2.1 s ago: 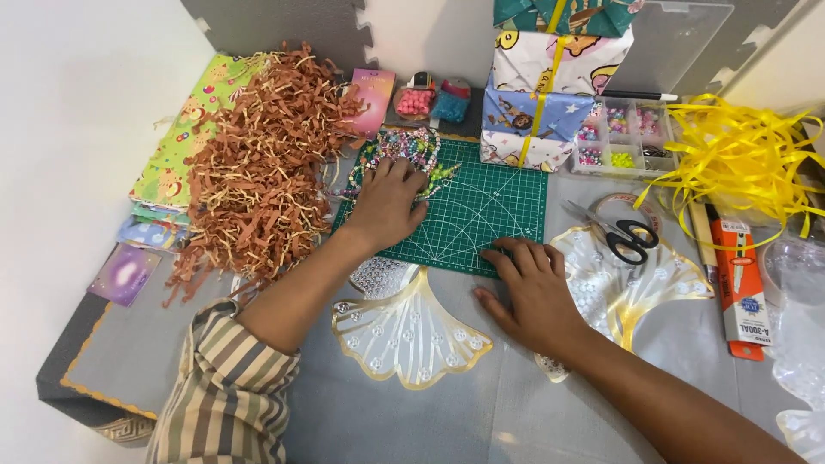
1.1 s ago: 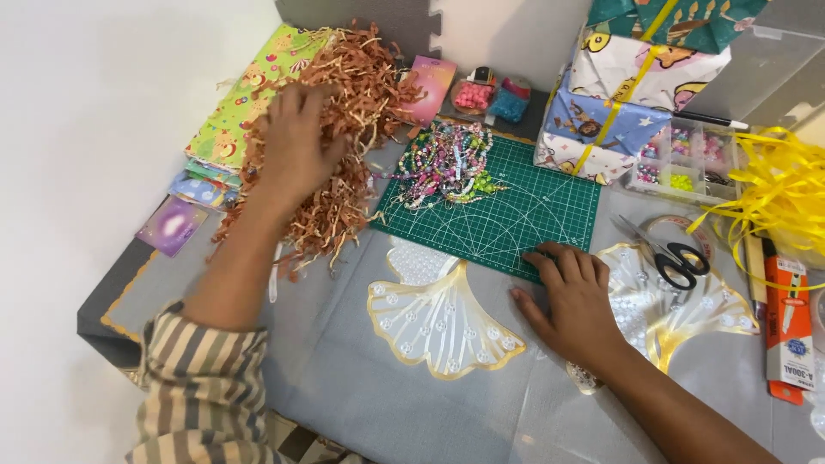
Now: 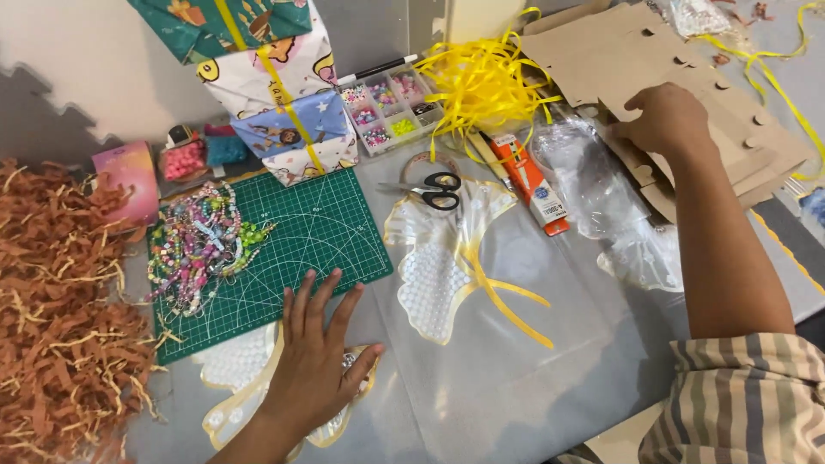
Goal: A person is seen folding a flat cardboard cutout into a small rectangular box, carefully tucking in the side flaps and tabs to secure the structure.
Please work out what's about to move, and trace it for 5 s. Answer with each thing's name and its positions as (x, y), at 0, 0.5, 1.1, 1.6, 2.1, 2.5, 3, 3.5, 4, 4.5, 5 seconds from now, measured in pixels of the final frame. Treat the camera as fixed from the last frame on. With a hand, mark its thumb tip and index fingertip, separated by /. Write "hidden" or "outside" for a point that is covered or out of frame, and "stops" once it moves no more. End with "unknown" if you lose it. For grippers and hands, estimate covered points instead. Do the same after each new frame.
brown cardboard box cutout: (664, 93) (662, 14) (474, 274) (331, 313) (320, 344) (333, 345) (324, 350) (332, 335) (314, 333) (313, 312) (307, 304)
left hand: (381, 348)/(360, 287) (380, 347)/(361, 291) (235, 323)/(305, 310) (199, 418)/(164, 382) (217, 447)/(193, 395) outside/(214, 412) outside/(201, 420) outside/(195, 405) outside/(317, 430) (283, 418)/(266, 432) (321, 414)/(336, 393)
right hand: (606, 125)/(624, 107) (735, 41)/(761, 14) (600, 369)/(543, 300) (411, 298)/(404, 299) (382, 249)/(373, 255) (384, 290)/(374, 256) (373, 270)/(372, 241) (358, 242)/(352, 228) (458, 459)/(393, 378) (427, 332)/(422, 314) (393, 375)/(367, 370)

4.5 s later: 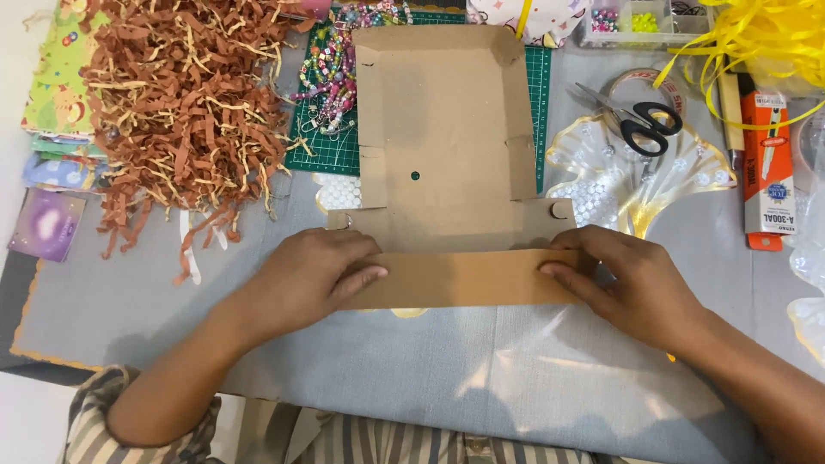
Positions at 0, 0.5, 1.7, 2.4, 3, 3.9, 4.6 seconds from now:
brown cardboard box cutout: (449, 193) (447, 182) (448, 186) (449, 185) (447, 193) (448, 210) (444, 211)
left hand: (381, 274)/(361, 277) (414, 290)/(435, 280) (349, 377)/(359, 304) (298, 184)/(316, 170) (368, 312)/(378, 205) (374, 166)/(354, 114) (384, 190)/(411, 180)
right hand: (553, 274)/(554, 253) (502, 295)/(479, 276) (589, 340)/(547, 300) (609, 217)/(585, 199) (541, 303)/(538, 234) (508, 167)/(532, 138) (491, 409)/(437, 280)

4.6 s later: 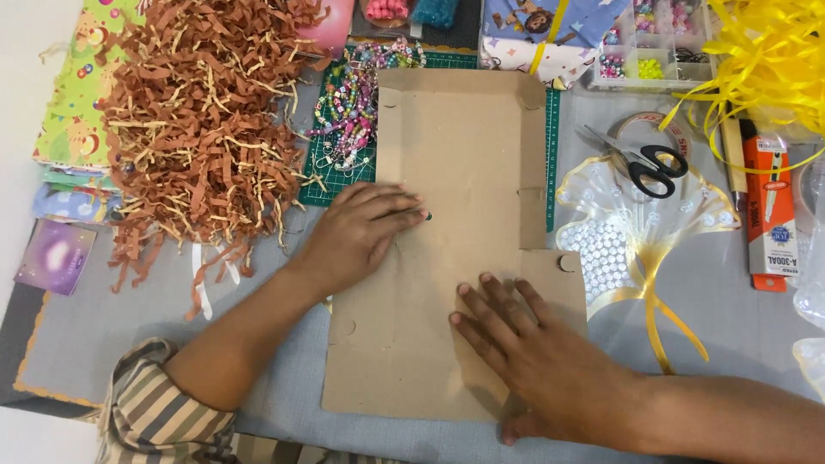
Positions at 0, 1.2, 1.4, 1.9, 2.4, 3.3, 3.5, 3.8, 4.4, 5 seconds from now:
brown cardboard box cutout: (458, 247) (456, 273) (458, 270) (471, 292) (466, 316) (446, 334) (445, 330) (444, 332) (447, 331) (451, 331)
left hand: (398, 225)/(425, 216) (401, 207)/(347, 149) (389, 191)/(379, 152) (387, 218)/(400, 203) (356, 302)/(395, 292) (441, 301)/(455, 253) (437, 302)/(448, 250) (417, 302)/(399, 241) (413, 304)/(376, 235) (417, 303)/(379, 244)
right hand: (503, 445)/(453, 318) (512, 213)/(544, 187) (502, 224)/(537, 167) (522, 207)/(526, 197) (566, 297)/(508, 285) (462, 293)/(469, 259) (488, 275)/(496, 260) (529, 277)/(529, 257) (562, 264)/(548, 246) (563, 263)/(579, 254)

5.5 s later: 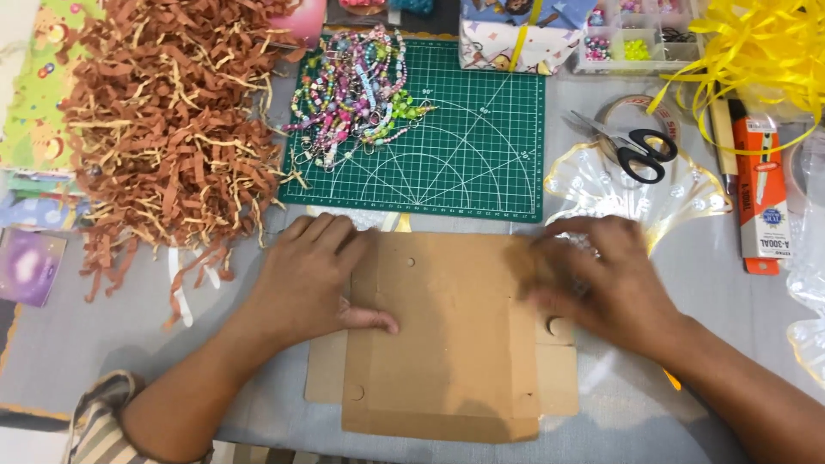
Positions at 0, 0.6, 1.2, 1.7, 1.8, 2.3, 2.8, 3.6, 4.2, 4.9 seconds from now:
brown cardboard box cutout: (442, 333) (437, 342) (436, 339) (457, 329) (453, 315) (451, 305) (452, 305) (456, 299) (457, 316) (481, 327)
left hand: (399, 331)/(368, 240) (350, 385)/(399, 247) (365, 366)/(403, 252) (392, 272)/(380, 198) (389, 251)/(364, 173) (393, 246)/(421, 203) (391, 249)/(409, 208) (380, 271)/(391, 220) (398, 178)/(397, 145) (470, 231)/(484, 219)
right hand: (538, 289)/(536, 249) (503, 353)/(495, 257) (500, 330)/(495, 256) (546, 243)/(558, 194) (532, 246)/(539, 196) (438, 233)/(423, 206) (485, 217)/(478, 187) (509, 261)/(484, 205) (528, 192)/(533, 202) (520, 222)/(548, 190)

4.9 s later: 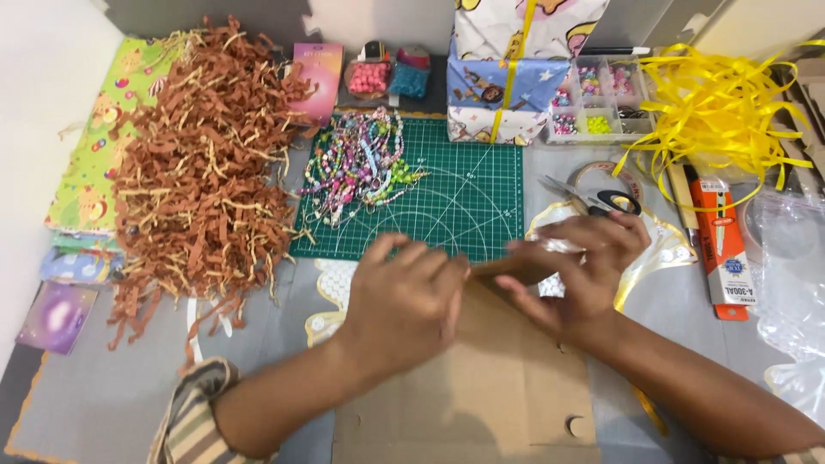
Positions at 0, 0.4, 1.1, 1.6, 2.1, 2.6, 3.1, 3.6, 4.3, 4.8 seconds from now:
brown cardboard box cutout: (464, 367) (490, 360) (467, 371) (457, 348) (458, 340) (456, 336) (454, 333) (458, 341) (451, 335) (447, 328)
left hand: (452, 280)/(465, 269) (464, 296)/(467, 305) (375, 251)/(378, 249) (394, 259)/(391, 225) (396, 271)/(386, 225) (404, 271)/(382, 221) (410, 271)/(385, 223) (373, 251)/(384, 234) (371, 245)/(369, 256) (366, 246)/(372, 257)
right hand: (497, 272)/(517, 244) (508, 290)/(493, 295) (533, 240)/(542, 244) (513, 269)/(532, 241) (513, 270)/(533, 264) (511, 272)/(531, 266) (511, 277)/(531, 267) (505, 281)/(523, 270) (528, 264)/(521, 263) (472, 233)/(476, 222)

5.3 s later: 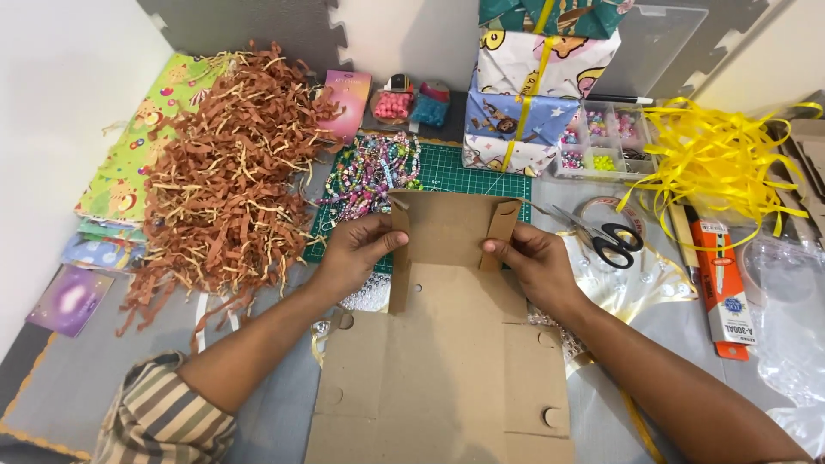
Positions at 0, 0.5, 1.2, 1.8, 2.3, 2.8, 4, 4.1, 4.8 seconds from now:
brown cardboard box cutout: (445, 329) (441, 330) (446, 329) (444, 332) (451, 320) (444, 315) (443, 310) (440, 309) (442, 343)
left hand: (406, 235)/(409, 232) (400, 233)/(395, 242) (377, 190)/(382, 205) (388, 196)/(394, 212) (401, 226)/(408, 230) (387, 219)/(383, 237) (399, 239)/(377, 262) (398, 238)/(375, 262) (412, 234)/(410, 253)
right hand: (475, 238)/(490, 251) (484, 249)/(495, 264) (484, 254)/(493, 268) (488, 257)/(500, 274) (507, 245)/(511, 258) (489, 255)/(499, 276) (494, 252)/(507, 275) (493, 253)/(506, 274) (506, 229)/(499, 232)

